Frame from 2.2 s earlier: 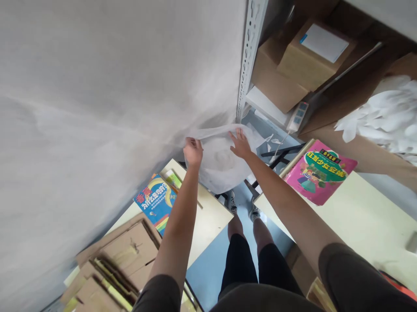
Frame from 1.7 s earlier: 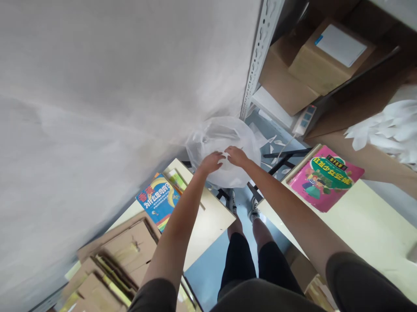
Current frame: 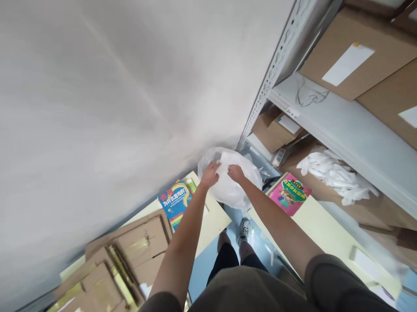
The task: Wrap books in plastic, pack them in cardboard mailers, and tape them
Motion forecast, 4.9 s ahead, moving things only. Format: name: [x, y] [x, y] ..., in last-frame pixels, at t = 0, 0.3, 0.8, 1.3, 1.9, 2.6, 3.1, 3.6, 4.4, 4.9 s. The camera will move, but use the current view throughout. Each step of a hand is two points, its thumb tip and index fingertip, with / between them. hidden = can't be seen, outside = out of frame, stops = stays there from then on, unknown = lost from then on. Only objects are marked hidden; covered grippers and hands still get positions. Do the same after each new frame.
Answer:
large translucent bag of white wrapping sheets: [231, 179] [229, 186] [231, 177] [235, 168] [243, 163] [243, 164] [241, 164] [242, 164] [237, 165] [237, 165]
white plastic wrapping sheet: [227, 169] [228, 174] [233, 164] [237, 160] [246, 152] [245, 150] [243, 154] [261, 153] [324, 217] [291, 231]
left hand: [215, 176]/[220, 163] [214, 182]/[216, 166] [213, 178]/[215, 159] [217, 178]/[220, 163] [229, 168]/[231, 157] unknown
right hand: [231, 174]/[229, 174] [237, 177]/[235, 177] [250, 168]/[247, 168] [250, 164]/[246, 163] [254, 155]/[252, 150] [252, 155]/[262, 148] [253, 153]/[251, 153] [282, 155]/[282, 157] [393, 273]/[389, 273] [349, 276]/[342, 278]

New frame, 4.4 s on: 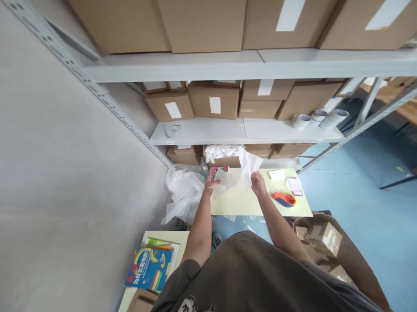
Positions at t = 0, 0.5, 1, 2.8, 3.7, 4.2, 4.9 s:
white plastic wrapping sheet: [237, 174] [239, 197] [239, 201] [242, 200] [246, 200] [246, 200] [242, 195]
pink children's book: [219, 173] [219, 173] [219, 173] [219, 173] [219, 173] [212, 178] [195, 177]
left hand: [223, 179]/[219, 173] [222, 190]/[222, 187] [224, 198]/[222, 193] [226, 201]/[220, 192] [221, 194]/[219, 187] [208, 188]/[208, 186] [195, 187]/[192, 187]
right hand: [252, 174]/[255, 175] [262, 190]/[264, 194] [259, 195]/[261, 192] [263, 204]/[267, 205] [239, 194]/[240, 185] [217, 190]/[216, 183] [225, 192]/[230, 184]

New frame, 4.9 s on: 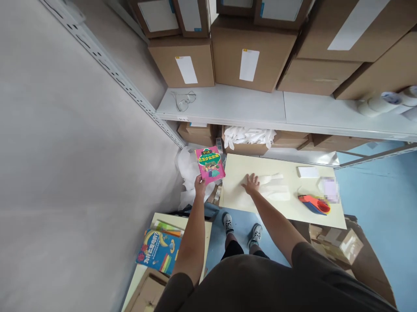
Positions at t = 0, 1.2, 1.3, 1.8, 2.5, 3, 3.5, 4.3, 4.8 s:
white plastic wrapping sheet: [258, 187] [260, 188] [260, 188] [257, 185] [268, 185] [264, 186] [249, 180] [260, 184] [252, 179]
pink children's book: [210, 164] [242, 184] [243, 184] [239, 181] [261, 184] [262, 184] [245, 180] [263, 184] [253, 179]
right hand: [241, 183]/[248, 174] [249, 198]/[248, 187] [249, 200]/[249, 188] [240, 196]/[240, 187] [276, 191]/[275, 188] [267, 192]/[267, 188] [255, 185]/[251, 183] [279, 188]/[275, 186] [264, 181]/[260, 182]

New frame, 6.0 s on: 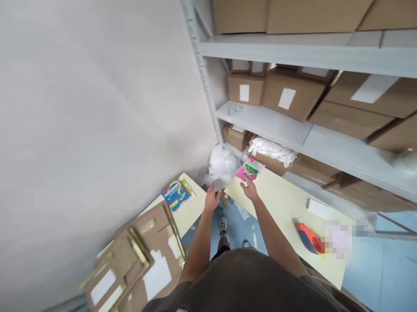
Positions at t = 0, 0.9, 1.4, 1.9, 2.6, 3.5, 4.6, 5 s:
cardboard mailer box with white labels: [156, 256] [156, 256] [156, 255] [161, 250] [152, 258] [150, 253] [239, 234] [248, 211]
left hand: [220, 191]/[218, 184] [146, 287]/[140, 278] [163, 276]/[162, 258] [156, 273]/[162, 256] [149, 278]/[155, 259] [152, 278]/[158, 259] unknown
right hand: [240, 183]/[240, 175] [155, 263]/[152, 249] [169, 259]/[174, 244] [176, 247]/[178, 244] [164, 249]/[167, 244] [164, 246]/[173, 240] [272, 253]/[274, 235] [283, 237]/[285, 223]

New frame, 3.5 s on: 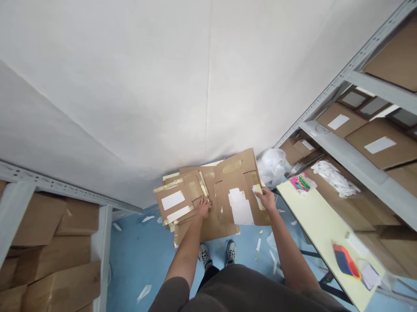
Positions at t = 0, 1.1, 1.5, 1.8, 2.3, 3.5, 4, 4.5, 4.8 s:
cardboard mailer box with white labels: [240, 191] [330, 212] [327, 203] [326, 195] [334, 196] [346, 202] [358, 210] [363, 205] [364, 199]
right hand: [255, 191]/[260, 191] [356, 237]/[355, 227] [354, 234]/[353, 227] [351, 226]/[351, 222] [359, 228]/[359, 224] [354, 227]/[356, 221] [363, 233]/[360, 225] [391, 241]/[385, 238] [393, 234]/[389, 231]

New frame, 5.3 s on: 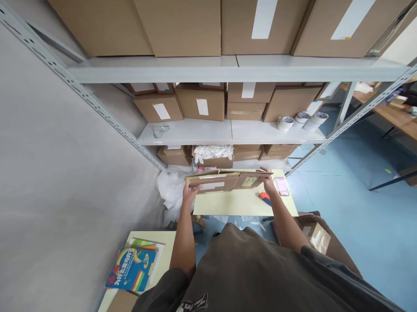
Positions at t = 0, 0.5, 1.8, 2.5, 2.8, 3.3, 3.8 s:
cardboard mailer box with white labels: [228, 181] [227, 185] [242, 192] [244, 197] [240, 194] [244, 194] [234, 190]
left hand: [202, 185]/[195, 181] [205, 193]/[196, 189] [232, 203]/[225, 190] [231, 197]/[226, 189] [226, 192]/[219, 185] [231, 197]/[223, 190] [217, 192]/[212, 187]
right hand: [260, 179]/[259, 168] [259, 177]/[255, 168] [263, 189]/[259, 188] [269, 189]/[260, 190] [258, 193]/[257, 187] [262, 193]/[261, 188] [251, 188]/[251, 183]

